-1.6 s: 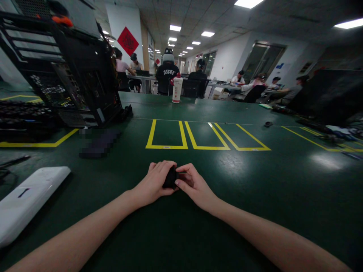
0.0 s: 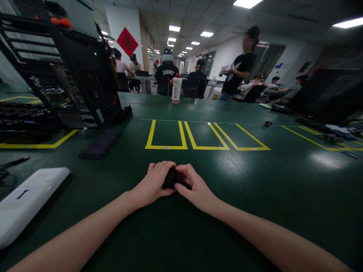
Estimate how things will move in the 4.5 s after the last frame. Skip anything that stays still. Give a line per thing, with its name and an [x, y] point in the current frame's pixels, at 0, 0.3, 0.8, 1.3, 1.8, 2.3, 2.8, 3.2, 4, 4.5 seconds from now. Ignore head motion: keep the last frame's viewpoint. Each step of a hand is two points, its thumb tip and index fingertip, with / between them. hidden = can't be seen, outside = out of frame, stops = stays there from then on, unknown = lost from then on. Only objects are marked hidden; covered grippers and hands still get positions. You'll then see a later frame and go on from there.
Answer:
right hand: [177, 186]/[174, 171] [177, 185]/[177, 178] [176, 177]/[176, 171] [175, 180]/[172, 174] [176, 179]/[174, 174] [175, 184]/[173, 175] [176, 178]/[173, 173] [177, 177]/[175, 177] [176, 182]/[175, 177] [176, 187]/[175, 176]

